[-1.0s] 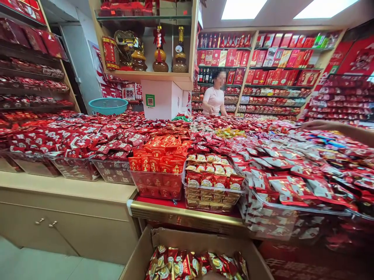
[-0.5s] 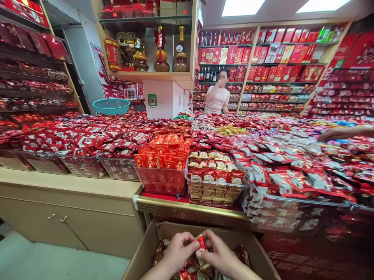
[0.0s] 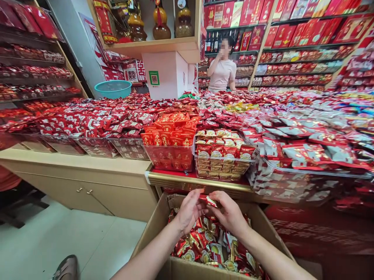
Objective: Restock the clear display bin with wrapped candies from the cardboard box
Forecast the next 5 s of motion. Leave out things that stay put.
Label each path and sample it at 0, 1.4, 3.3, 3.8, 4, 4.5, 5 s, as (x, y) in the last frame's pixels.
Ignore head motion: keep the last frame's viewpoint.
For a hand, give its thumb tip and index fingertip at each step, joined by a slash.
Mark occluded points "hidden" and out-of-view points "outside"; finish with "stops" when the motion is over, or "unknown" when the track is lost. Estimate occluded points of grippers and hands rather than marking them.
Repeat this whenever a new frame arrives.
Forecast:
red and gold wrapped candy: (207, 201) (209, 129) hidden hidden hidden hidden hidden
left hand: (200, 192)/(204, 191) (204, 205)/(205, 200) unknown
right hand: (212, 205)/(209, 200) (211, 129)/(217, 131) (215, 230)/(210, 230) (216, 233)/(210, 231) (217, 233)/(209, 224) (217, 220)/(211, 217) (210, 216)/(210, 218)

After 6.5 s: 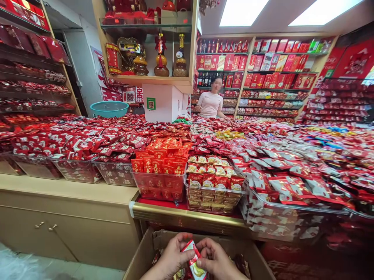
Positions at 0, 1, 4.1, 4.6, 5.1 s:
red and gold wrapped candy: (195, 261) (199, 244) (232, 149) (229, 159) hidden
left hand: (196, 255)/(192, 239) (198, 245)/(195, 237) unknown
right hand: (196, 263)/(198, 252) (203, 247)/(203, 246) (233, 148)/(234, 149) (231, 159)/(231, 159) (220, 164)/(223, 162)

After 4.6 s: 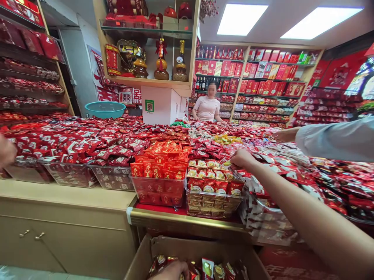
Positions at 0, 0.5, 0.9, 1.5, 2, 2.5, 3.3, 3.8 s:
red and gold wrapped candy: hidden hidden (198, 247) (197, 249) (196, 247) (198, 249) (204, 212) (198, 158)
right hand: (231, 163)/(230, 164) (220, 169)/(223, 167) (216, 210)/(218, 215) (201, 251)/(203, 255) (198, 254)/(201, 255) (202, 246)/(204, 258) (209, 210)/(208, 215) (204, 152)/(203, 157)

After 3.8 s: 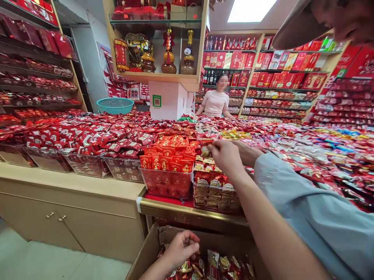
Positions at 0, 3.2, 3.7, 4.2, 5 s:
right hand: (211, 146)/(210, 151) (139, 254)/(135, 249) (210, 166)/(209, 165) (219, 151)/(218, 158) (206, 224)/(205, 230)

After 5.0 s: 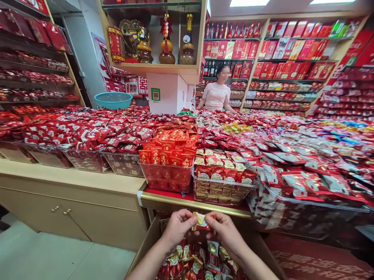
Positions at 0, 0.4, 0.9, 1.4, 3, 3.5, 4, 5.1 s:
left hand: (199, 217)/(195, 221) (197, 211)/(198, 209) (198, 221)/(198, 218) (207, 231)/(208, 225) unknown
right hand: (206, 216)/(205, 221) (213, 208)/(206, 210) (204, 228)/(202, 214) (208, 215)/(207, 228) (214, 161)/(211, 161) (241, 155)/(236, 163) (201, 224)/(197, 224) (203, 224)/(203, 227)

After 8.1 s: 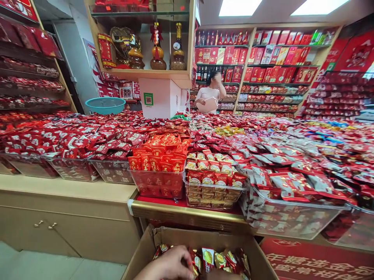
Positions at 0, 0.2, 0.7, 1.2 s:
red and gold wrapped candy: hidden (190, 255) (193, 243) (197, 246)
left hand: (192, 278)/(190, 272) (194, 246)/(191, 247) (191, 229)/(195, 233) (196, 244)/(194, 240)
right hand: outside (197, 278)/(197, 266) (200, 238)/(199, 247) (198, 242)/(198, 242)

